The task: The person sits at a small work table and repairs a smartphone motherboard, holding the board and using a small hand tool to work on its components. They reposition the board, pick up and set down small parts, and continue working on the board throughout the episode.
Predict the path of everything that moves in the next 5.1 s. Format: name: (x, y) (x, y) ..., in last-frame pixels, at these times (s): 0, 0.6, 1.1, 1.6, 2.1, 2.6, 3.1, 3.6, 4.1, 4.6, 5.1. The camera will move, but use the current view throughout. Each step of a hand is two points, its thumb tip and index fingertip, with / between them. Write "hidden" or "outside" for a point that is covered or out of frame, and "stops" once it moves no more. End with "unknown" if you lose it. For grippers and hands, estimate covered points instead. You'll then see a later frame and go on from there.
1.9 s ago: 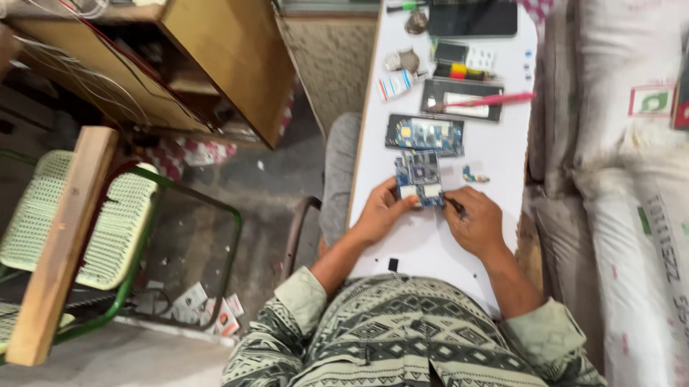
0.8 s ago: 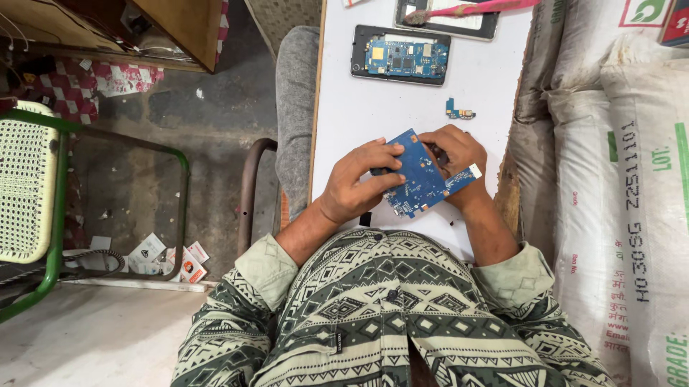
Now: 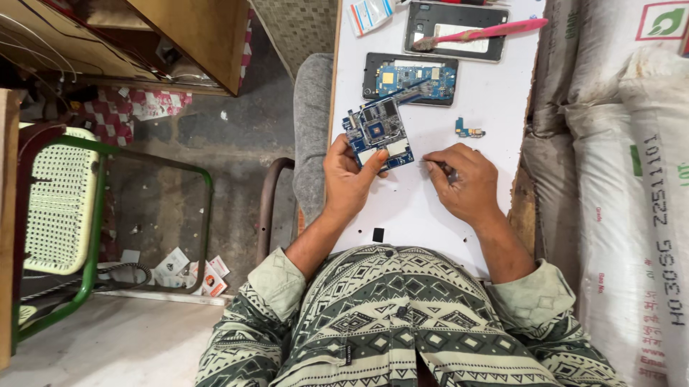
blue L-shaped motherboard: (380, 133) (394, 119) (399, 122) (381, 140) (377, 142) (404, 131) (417, 150) (395, 132) (397, 131) stops
small metal hand tool: (446, 169) (457, 160) (466, 155) (463, 165) (463, 167) (463, 158) (475, 158) (451, 141) (441, 143) stops
left hand: (384, 154)/(373, 143) (392, 138)/(382, 129) (372, 123)/(382, 123) (358, 135)/(371, 130) (354, 138)/(371, 133) (388, 135)/(390, 126) (416, 161)/(413, 150) (391, 132)/(394, 128) (394, 133)/(396, 126) (396, 130)/(398, 126) (398, 139)/(399, 126)
right hand: (429, 164)/(428, 157) (436, 157)/(436, 148) (451, 151)/(446, 144) (451, 166)/(445, 155) (452, 167)/(445, 158) (451, 152)/(446, 142) (461, 162)/(453, 151) (434, 140)/(438, 132) (427, 144)/(424, 132) (424, 135)/(426, 123) (426, 141)/(426, 134)

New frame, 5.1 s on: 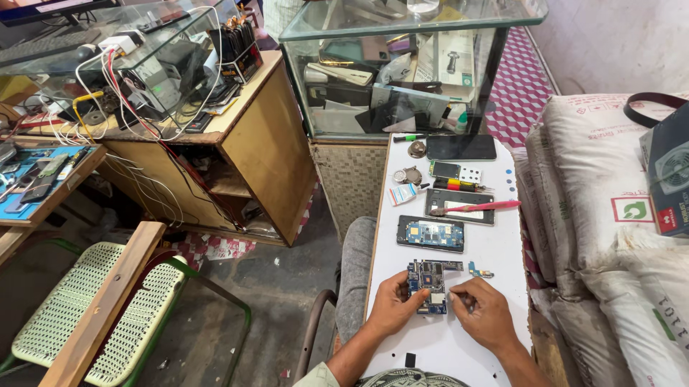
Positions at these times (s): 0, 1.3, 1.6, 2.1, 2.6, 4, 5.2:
blue L-shaped motherboard: (430, 285) (431, 288) (431, 288) (431, 286) (432, 284) (438, 274) (441, 277)
small metal hand tool: (466, 300) (463, 301) (463, 303) (460, 299) (462, 296) (469, 288) (461, 287)
right hand: (452, 297)/(451, 292) (449, 300)/(450, 292) (450, 301)/(449, 293) (454, 301)/(450, 292) (457, 300)/(453, 290) (467, 289)/(466, 281) (461, 288)/(461, 282)

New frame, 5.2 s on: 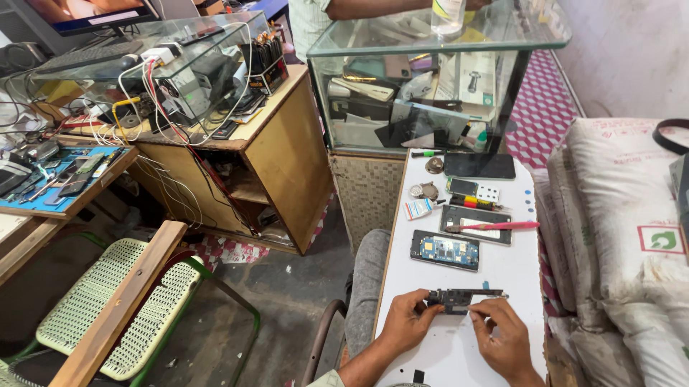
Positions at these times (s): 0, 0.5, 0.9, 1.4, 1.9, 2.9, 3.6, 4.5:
blue L-shaped motherboard: (452, 300) (452, 301) (454, 300) (455, 301) (456, 306) (462, 331) (461, 320) (461, 318)
left hand: (441, 307)/(437, 304) (441, 309)/(438, 306) (444, 309)/(445, 303) (442, 309)/(445, 301) (438, 315)/(442, 306) (441, 340)/(446, 333) (440, 327)/(446, 323) (441, 325)/(446, 324)
right hand: (473, 313)/(473, 307) (467, 314)/(465, 303) (469, 316)/(465, 304) (468, 316)/(463, 306) (473, 319)/(466, 313) (489, 343)/(478, 335) (481, 331)/(474, 323) (478, 329)/(473, 320)

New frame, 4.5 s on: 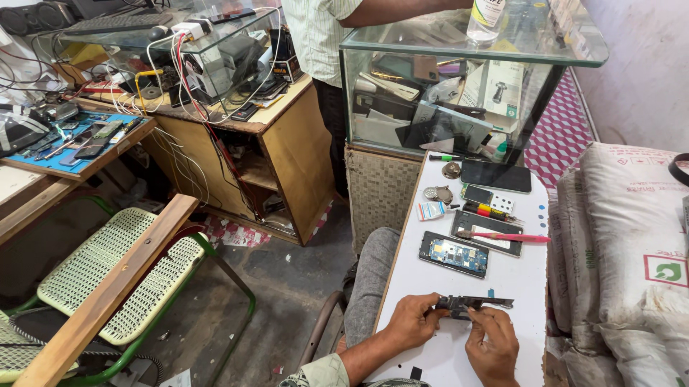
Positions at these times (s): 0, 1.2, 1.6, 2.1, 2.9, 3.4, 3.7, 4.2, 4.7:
blue L-shaped motherboard: (461, 306) (454, 306) (452, 312) (455, 314) (456, 326) stops
small metal hand tool: hidden (463, 310) (464, 313) (466, 318) (462, 323) (459, 325) stops
left hand: (441, 311)/(446, 311) (436, 313)/(443, 313) (440, 323)/(437, 320) (446, 328)/(440, 328) (444, 332)/(430, 334) stops
right hand: (475, 320)/(471, 310) (478, 325)/(467, 309) (476, 322)/(468, 316) (475, 322)/(468, 315) (476, 331)/(468, 323) (473, 332)/(465, 325) stops

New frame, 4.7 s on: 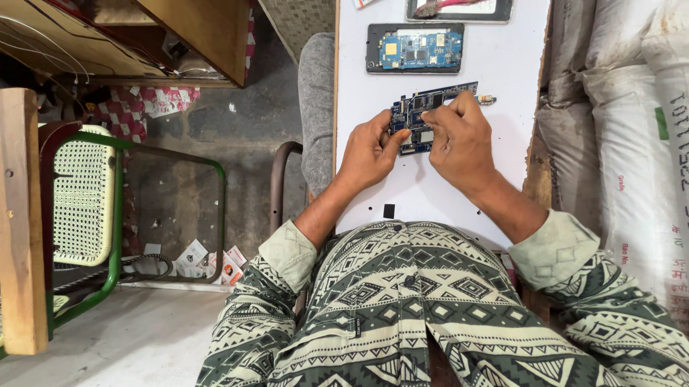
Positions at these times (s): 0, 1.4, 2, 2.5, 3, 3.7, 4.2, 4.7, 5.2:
blue L-shaped motherboard: (418, 123) (421, 123) (420, 129) (421, 131) (419, 129) (419, 127) (419, 132) stops
small metal hand tool: (423, 119) (444, 117) (437, 130) stops
left hand: (407, 133)/(392, 139) (407, 137)/(396, 136) (408, 139)/(400, 138) (409, 142)/(400, 142) (409, 142)/(401, 143) (408, 140)/(403, 138) (413, 140)/(406, 122) stops
right hand: (436, 121)/(428, 116) (449, 121)/(451, 116) (445, 131)/(445, 126) (448, 131)/(442, 130) (444, 130)/(440, 129) (441, 128)/(437, 124) (453, 129)/(437, 126) stops

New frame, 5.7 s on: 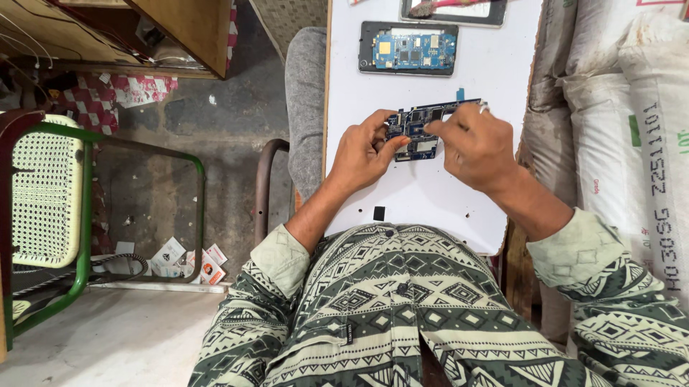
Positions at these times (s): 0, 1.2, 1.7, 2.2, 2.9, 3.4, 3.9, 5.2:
small metal hand tool: (424, 131) (428, 135) (439, 137) (430, 132) (422, 130) (420, 132) (418, 128) (422, 121)
left hand: (407, 140)/(401, 120) (409, 139)/(403, 116) (408, 142)/(404, 124) (410, 138)/(408, 115) (407, 140)/(401, 106) (406, 141)/(401, 105) (408, 138)/(402, 102) (408, 134)/(404, 97)
right hand: (445, 131)/(430, 127) (454, 135)/(435, 131) (450, 136)/(447, 137) (442, 134)/(438, 132) (440, 127)/(425, 125) (439, 130)/(427, 126) (438, 127)/(421, 124) (429, 128)/(427, 120)

